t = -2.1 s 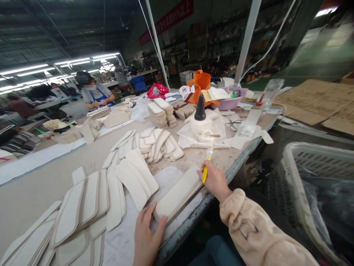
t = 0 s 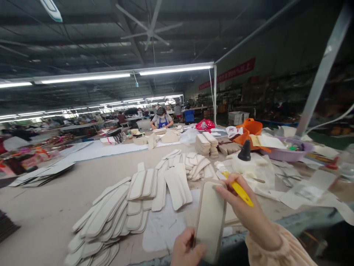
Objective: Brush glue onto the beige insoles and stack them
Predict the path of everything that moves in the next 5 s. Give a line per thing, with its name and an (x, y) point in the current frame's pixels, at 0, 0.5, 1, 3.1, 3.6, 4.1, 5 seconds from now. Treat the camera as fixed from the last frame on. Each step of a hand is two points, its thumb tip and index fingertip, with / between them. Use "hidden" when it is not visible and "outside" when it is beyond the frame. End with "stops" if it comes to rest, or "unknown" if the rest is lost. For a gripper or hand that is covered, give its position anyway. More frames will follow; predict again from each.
yellow-handled glue brush: (237, 188) (238, 203) (242, 211) (256, 200) (280, 183) (258, 171) (264, 173)
beige insole with white layer: (211, 220) (216, 241) (220, 265) (139, 183) stops
right hand: (218, 188)/(229, 185) (221, 199)/(230, 197) (226, 202)/(235, 202) (244, 194)/(248, 197) (272, 176)/(266, 180) (248, 166)/(250, 174) (253, 169)/(254, 176)

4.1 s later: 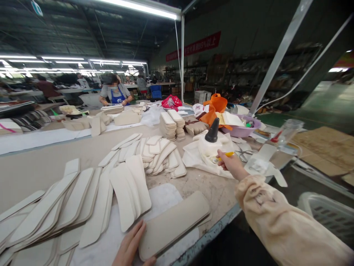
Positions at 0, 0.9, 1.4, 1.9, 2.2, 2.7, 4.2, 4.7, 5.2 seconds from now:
yellow-handled glue brush: (225, 155) (232, 158) (227, 158) (237, 186) (187, 229) (174, 233) (186, 236) (225, 212) (198, 228)
right hand: (216, 151)/(217, 158) (223, 154)/(221, 161) (218, 155)/(218, 161) (243, 187)/(225, 187) (187, 222)/(177, 226) (170, 225)/(166, 231) (182, 228)/(177, 234) (218, 206)/(212, 208) (194, 220)/(187, 221)

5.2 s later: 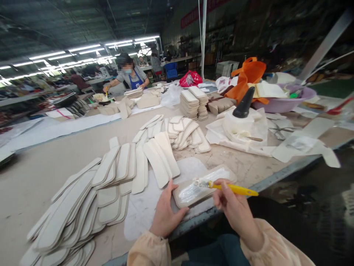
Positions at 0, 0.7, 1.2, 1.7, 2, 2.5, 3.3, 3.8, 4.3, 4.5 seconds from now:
yellow-handled glue brush: (228, 188) (218, 185) (251, 178) (249, 175) (256, 174) (260, 182) (279, 194) (280, 195) (292, 187) (276, 174)
white insole liner strip: hidden hidden hidden hidden hidden hidden (157, 161) (151, 169) (219, 191) (215, 182)
left hand: (184, 208)/(172, 181) (183, 206)/(170, 180) (182, 204)/(170, 180) (182, 203)/(171, 180) (182, 203)/(171, 180) (183, 204)/(171, 180) (165, 185)/(162, 176) (146, 178)/(147, 175) (188, 200)/(187, 198) (186, 193)/(185, 198)
right hand: (224, 182)/(216, 184) (214, 180)/(208, 183) (245, 172)/(237, 174) (245, 170)/(235, 171) (251, 168)/(242, 170) (252, 176)/(244, 178) (268, 186)/(257, 180) (267, 187)/(260, 180) (275, 179)/(275, 176) (249, 171)/(263, 166)

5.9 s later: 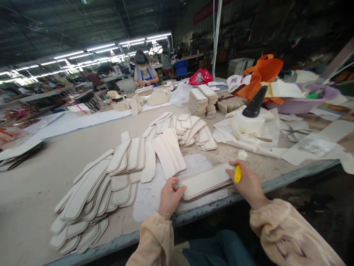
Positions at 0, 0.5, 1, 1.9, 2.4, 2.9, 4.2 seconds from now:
yellow-handled glue brush: (239, 169) (234, 174) (233, 175) (242, 171) (253, 167) (248, 149) (255, 147)
beige insole: (207, 183) (207, 183) (207, 183) (207, 183) (210, 178) (203, 180) (223, 224)
white insole liner strip: (207, 180) (203, 182) (201, 181) (205, 181) (207, 178) (202, 176) (217, 207)
left hand: (184, 186)/(180, 181) (186, 184)/(181, 180) (188, 184)/(181, 180) (188, 185)/(181, 180) (183, 185)/(179, 177) (197, 176)/(199, 165) (219, 237)/(226, 235)
right hand: (229, 169)/(233, 165) (226, 172)/(225, 169) (227, 175)/(228, 170) (233, 170)/(235, 168) (234, 165)/(243, 162) (221, 155)/(234, 146) (224, 156)/(240, 143)

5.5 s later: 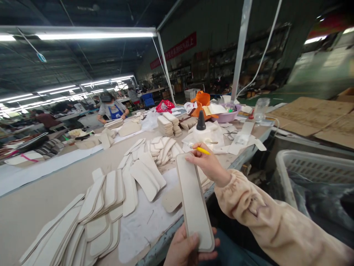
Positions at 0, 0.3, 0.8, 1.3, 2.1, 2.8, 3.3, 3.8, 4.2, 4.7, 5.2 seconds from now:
yellow-handled glue brush: (201, 150) (201, 151) (203, 149) (201, 155) (202, 159) (201, 161) (203, 167) (202, 167) (203, 173) (212, 174) (216, 177)
beige insole: (195, 202) (194, 203) (195, 197) (191, 200) (192, 189) (187, 179) (188, 187) (189, 186) (181, 179) (186, 182) (171, 198)
white insole liner strip: (195, 201) (194, 202) (195, 196) (191, 200) (192, 188) (188, 177) (189, 186) (189, 185) (181, 177) (187, 181) (172, 198)
left hand: (200, 237)/(204, 223) (199, 236)/(205, 224) (199, 237)/(205, 223) (189, 198)/(193, 194) (189, 187)/(189, 184) (186, 180)/(184, 182) (185, 180)/(185, 181) (181, 177)/(184, 174) (170, 172)/(173, 171) (172, 170)/(168, 167) (149, 199)/(140, 191)
right hand: (187, 158)/(195, 150) (188, 159)/(195, 150) (190, 157)/(198, 149) (185, 163)/(193, 155) (187, 165)/(194, 159) (189, 165)/(193, 163) (189, 170)/(194, 167) (190, 171)/(194, 167) (193, 181)/(194, 174) (203, 188)/(200, 176) (201, 184)/(210, 175)

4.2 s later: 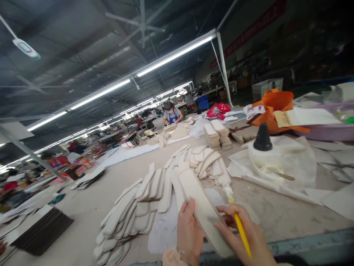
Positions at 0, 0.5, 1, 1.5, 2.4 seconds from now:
yellow-handled glue brush: (238, 223) (256, 233) (256, 247) outside (255, 196)
beige insole: (206, 213) (210, 223) (186, 232) outside (206, 235)
white insole liner strip: (206, 212) (210, 222) (186, 231) outside (206, 234)
left hand: (194, 200)/(198, 199) (193, 201)/(191, 194) (167, 218)/(163, 205) (163, 241)/(174, 239) (173, 253)/(179, 230)
right hand: (220, 226)/(226, 216) (235, 244)/(233, 224) (226, 241)/(247, 234) (248, 250)/(279, 247) (225, 192)/(246, 185)

